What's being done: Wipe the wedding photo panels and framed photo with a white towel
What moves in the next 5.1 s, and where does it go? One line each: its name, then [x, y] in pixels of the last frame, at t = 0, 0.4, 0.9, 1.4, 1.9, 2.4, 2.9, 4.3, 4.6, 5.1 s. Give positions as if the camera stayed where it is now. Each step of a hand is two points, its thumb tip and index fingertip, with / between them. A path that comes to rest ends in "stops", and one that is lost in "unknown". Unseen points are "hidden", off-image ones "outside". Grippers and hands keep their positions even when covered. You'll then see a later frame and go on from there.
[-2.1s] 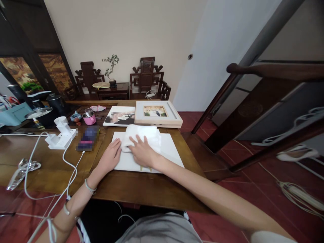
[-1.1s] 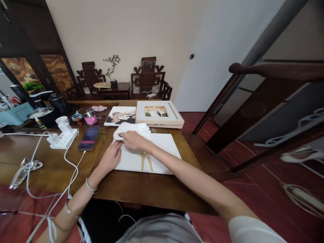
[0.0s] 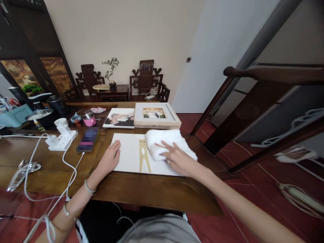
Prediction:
folded white towel: [169, 146] [172, 150] [168, 145] [173, 156] [157, 139] [157, 165] [145, 135] [144, 168] [144, 150] [132, 158]
left hand: [120, 150]/[123, 144] [120, 150]/[123, 144] [120, 150]/[123, 143] [120, 150]/[123, 144] [120, 150]/[122, 142] [121, 150]/[123, 142] [120, 150]/[123, 142] [119, 150]/[123, 142] [120, 148]/[122, 141] [108, 140]/[113, 134]
right hand: [172, 160]/[159, 158] [173, 167]/[160, 164] [169, 162]/[156, 158] [175, 176]/[159, 171] [155, 153]/[143, 146] [155, 189]/[145, 183] [141, 150]/[133, 143] [135, 197]/[131, 187] [138, 168]/[130, 161] [126, 181]/[122, 177]

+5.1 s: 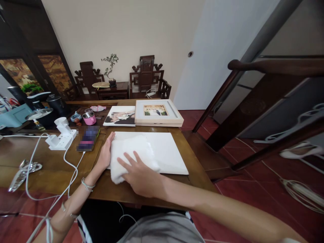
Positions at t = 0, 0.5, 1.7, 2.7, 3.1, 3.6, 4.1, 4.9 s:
folded white towel: [133, 157] [141, 135] [177, 154] [170, 148] [166, 140] [171, 152] [157, 144] [148, 134]
left hand: [109, 139]/[114, 132] [122, 145]/[125, 141] [123, 148]/[124, 142] stops
right hand: [128, 181]/[123, 176] [140, 147]/[130, 144] [181, 174]/[166, 171] [173, 165]/[159, 162] [169, 155]/[156, 153] [173, 169]/[157, 166] [155, 163]/[143, 155] [144, 149]/[136, 143]

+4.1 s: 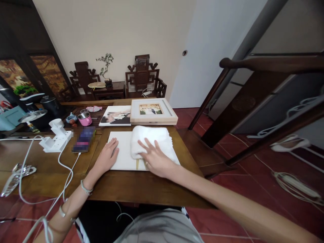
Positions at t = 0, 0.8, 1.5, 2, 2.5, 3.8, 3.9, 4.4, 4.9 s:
folded white towel: [152, 142] [143, 133] [141, 152] [136, 141] [139, 157] [123, 131] [124, 131] [164, 140] [164, 142]
right hand: [150, 161]/[138, 154] [140, 149]/[131, 143] [137, 172]/[129, 164] [132, 158]/[125, 152] [132, 180]/[126, 171] [118, 138]/[113, 138] [118, 138]/[114, 138] [166, 155]/[155, 152] [167, 157]/[156, 156]

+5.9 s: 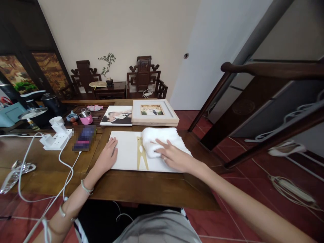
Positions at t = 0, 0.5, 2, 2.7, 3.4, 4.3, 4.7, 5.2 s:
folded white towel: [164, 142] [152, 147] [140, 140] [141, 158] [131, 131] [163, 137] [170, 150] [161, 139]
right hand: [165, 156]/[153, 154] [150, 168]/[138, 160] [134, 157]/[126, 150] [139, 181]/[131, 174] [126, 138]/[120, 137] [164, 150]/[154, 148] [173, 167]/[158, 165] [161, 151]/[150, 148]

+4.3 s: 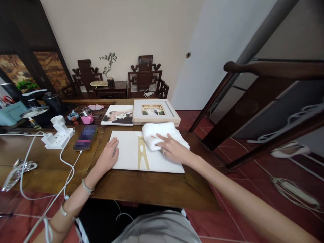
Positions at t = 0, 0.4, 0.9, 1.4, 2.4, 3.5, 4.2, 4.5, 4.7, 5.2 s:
folded white towel: [164, 137] [171, 150] [162, 139] [156, 160] [151, 164] [138, 154] [133, 158] [138, 134] [128, 129] [154, 133]
left hand: [119, 148]/[121, 141] [119, 149]/[122, 141] [118, 148]/[121, 141] [118, 149]/[121, 141] [118, 148]/[120, 140] [117, 148]/[120, 140] [110, 139]/[113, 135] [117, 146]/[119, 140] stops
right hand: [165, 150]/[154, 148] [173, 167]/[159, 165] [162, 151]/[150, 147] [155, 185]/[143, 179] [146, 193]/[137, 184] [131, 175]/[124, 168] [132, 179]/[122, 175] [136, 145]/[126, 142] [123, 138]/[116, 136] [151, 143]/[142, 140]

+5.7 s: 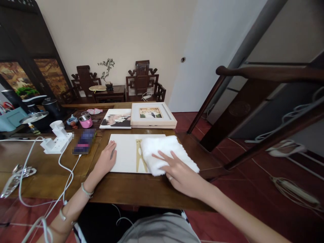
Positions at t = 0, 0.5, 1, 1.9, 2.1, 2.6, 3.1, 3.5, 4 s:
folded white towel: [167, 155] [165, 144] [164, 149] [146, 139] [139, 137] [139, 150] [136, 161] [133, 135] [149, 135]
left hand: [116, 150]/[118, 144] [116, 151]/[118, 144] [116, 150]/[118, 144] [116, 150]/[118, 143] [116, 150]/[118, 143] [116, 150]/[119, 143] [112, 147]/[113, 138] [113, 151]/[119, 143] [113, 151]/[117, 144]
right hand: [171, 174]/[158, 174] [166, 160]/[154, 157] [165, 165]/[152, 161] [142, 155]/[132, 148] [133, 152]/[126, 146] [135, 169]/[127, 163] [128, 184]/[124, 179] [126, 146]/[121, 143] [145, 145]/[138, 141]

